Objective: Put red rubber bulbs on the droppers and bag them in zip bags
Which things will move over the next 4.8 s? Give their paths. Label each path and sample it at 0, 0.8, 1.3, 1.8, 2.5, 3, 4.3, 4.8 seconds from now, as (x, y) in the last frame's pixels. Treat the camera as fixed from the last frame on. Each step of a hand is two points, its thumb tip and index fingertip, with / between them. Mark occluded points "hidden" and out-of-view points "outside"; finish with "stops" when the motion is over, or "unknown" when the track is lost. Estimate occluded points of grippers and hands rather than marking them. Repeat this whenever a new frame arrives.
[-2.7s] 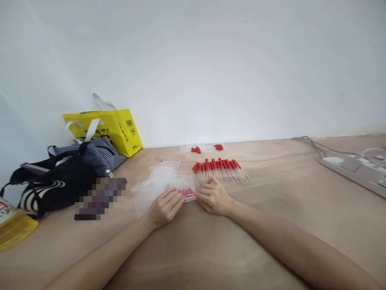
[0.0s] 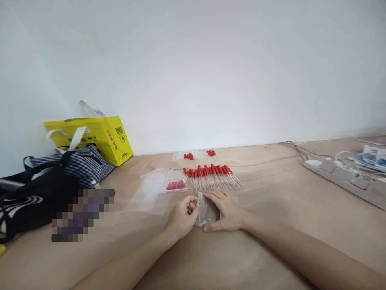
dropper with red bulb: (188, 177) (188, 177) (188, 177) (188, 176) (165, 186) (179, 201) (208, 211) (209, 208)
left hand: (201, 208)/(199, 204) (201, 203)/(201, 212) (186, 186)/(188, 189) (183, 170)/(185, 170) (154, 181)/(157, 181) (168, 199)/(172, 200) (199, 214)/(198, 210) (196, 209)/(198, 205)
right hand: (206, 234)/(201, 195) (207, 233)/(202, 195) (203, 220)/(202, 195) stops

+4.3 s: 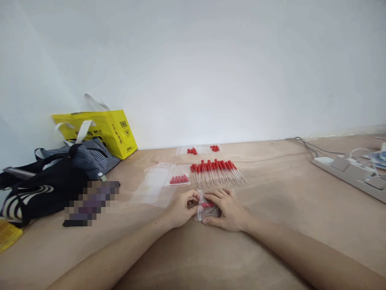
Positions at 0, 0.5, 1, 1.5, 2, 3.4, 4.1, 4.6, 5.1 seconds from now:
dropper with red bulb: (194, 174) (194, 174) (195, 174) (187, 169) (182, 200) (207, 207) stops
dropper with red bulb: hidden hidden hidden (195, 174) (195, 174) (195, 174) (198, 176) (173, 194) (192, 206)
left hand: (201, 208)/(201, 204) (198, 202)/(200, 199) (204, 163)/(202, 162) (186, 154)/(185, 159) (175, 191)/(172, 192) (203, 164)/(201, 162) (202, 162)/(201, 161) (167, 180)/(164, 179) (184, 201)/(180, 200)
right hand: (204, 223)/(202, 199) (211, 225)/(206, 195) (208, 223)/(205, 198) (208, 223)/(205, 199) (209, 223)/(205, 200) (212, 224)/(207, 197) stops

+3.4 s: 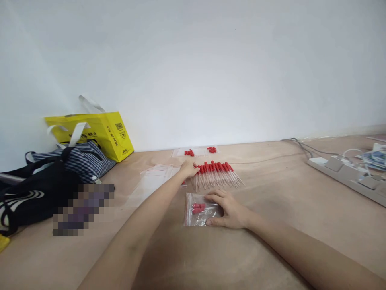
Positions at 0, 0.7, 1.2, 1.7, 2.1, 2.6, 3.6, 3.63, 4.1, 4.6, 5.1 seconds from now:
dropper with red bulb: (194, 177) (194, 178) (168, 198) (187, 210) (193, 218) (196, 219) (205, 212) (205, 212) (206, 212) (207, 212) hidden
dropper with red bulb: hidden hidden (190, 177) (190, 177) (190, 177) (190, 177) (190, 177) (190, 177) (192, 177) (169, 196) (186, 200)
left hand: (200, 166)/(198, 164) (200, 164)/(198, 163) (163, 184)/(160, 182) (180, 204)/(176, 203) (188, 222)/(194, 219) (189, 221)/(189, 224) (189, 171)/(188, 172) (191, 170)/(189, 171) (196, 160)/(194, 159) (163, 183)/(161, 181) (181, 199)/(176, 196)
right hand: (209, 228)/(204, 200) (208, 228)/(204, 200) (208, 227)/(204, 201) (209, 228)/(204, 200) (208, 227)/(204, 200) (217, 231)/(207, 197) (211, 230)/(205, 199) stops

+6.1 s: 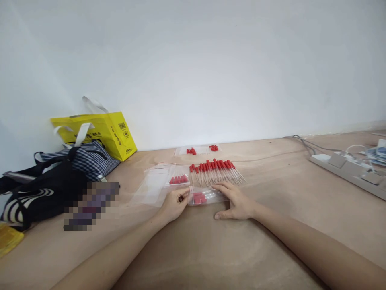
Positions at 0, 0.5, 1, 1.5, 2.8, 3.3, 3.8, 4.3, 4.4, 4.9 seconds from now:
clear zip bag: (207, 197) (205, 204) stops
dropper with red bulb: (193, 174) (193, 174) (193, 175) (172, 186) (199, 213) (203, 217) (205, 216) (203, 212) (202, 211) (201, 214)
left hand: (193, 195)/(197, 192) (185, 182)/(187, 182) (195, 163)/(193, 162) (168, 168)/(167, 170) (191, 218)/(197, 215) (196, 223)/(198, 218) (197, 222)/(199, 222) (193, 217)/(201, 216) (193, 217)/(200, 206) (194, 219)/(198, 219)
right hand: (217, 220)/(211, 187) (215, 226)/(208, 193) (215, 225)/(207, 194) (216, 226)/(207, 194) (215, 226)/(209, 193) (223, 219)/(215, 188) (224, 203)/(216, 189) (222, 212)/(215, 195) (222, 213)/(215, 195) (221, 203)/(217, 197)

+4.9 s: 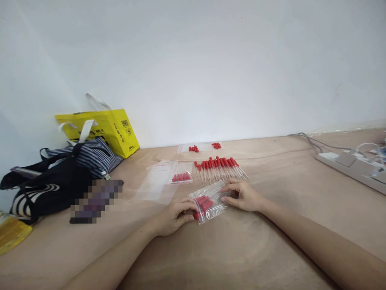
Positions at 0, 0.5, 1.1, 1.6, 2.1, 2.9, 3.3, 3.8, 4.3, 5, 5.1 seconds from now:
clear zip bag: (209, 201) (210, 202) (206, 204) (193, 217) (193, 204) (190, 202) (189, 200) (190, 203) (189, 200) stops
left hand: (196, 215)/(201, 216) (200, 216)/(195, 217) (199, 217)/(203, 203) (197, 236)/(191, 236) (197, 222)/(194, 200) (185, 226)/(187, 217) (179, 219)/(184, 217) (178, 223)/(184, 221) (177, 219)/(183, 219) (187, 212)/(192, 212) (190, 211)/(194, 211)
right hand: (223, 201)/(220, 194) (219, 200)/(223, 197) (220, 207)/(219, 196) (219, 208)/(218, 202) (205, 228)/(203, 201) (208, 211)/(205, 210) (209, 204)/(209, 209) (209, 210)/(211, 213) (207, 208)/(205, 210) (203, 207)/(204, 211) (202, 207)/(203, 211)

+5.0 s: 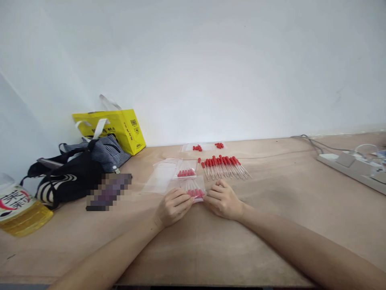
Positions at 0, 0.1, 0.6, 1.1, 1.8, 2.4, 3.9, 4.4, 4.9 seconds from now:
clear zip bag: (193, 190) (193, 190) (193, 190) (195, 191) (198, 191) (177, 205) (186, 170) stops
empty clear zip bag: hidden hidden hidden hidden hidden hidden (155, 172) (155, 162) (219, 201)
left hand: (192, 202)/(196, 202) (194, 201)/(198, 201) (195, 200)/(198, 203) (189, 202)/(192, 201) (184, 204)/(187, 200) (172, 202)/(170, 191) (153, 175)/(149, 174) (154, 166)/(154, 164) (207, 215)/(195, 220)
right hand: (206, 198)/(207, 202) (205, 198)/(206, 202) (205, 198)/(203, 202) (203, 199)/(205, 202) (215, 196)/(208, 200) (208, 207)/(214, 208) (209, 207)/(213, 209) (209, 197)/(210, 198) (223, 188)/(219, 183)

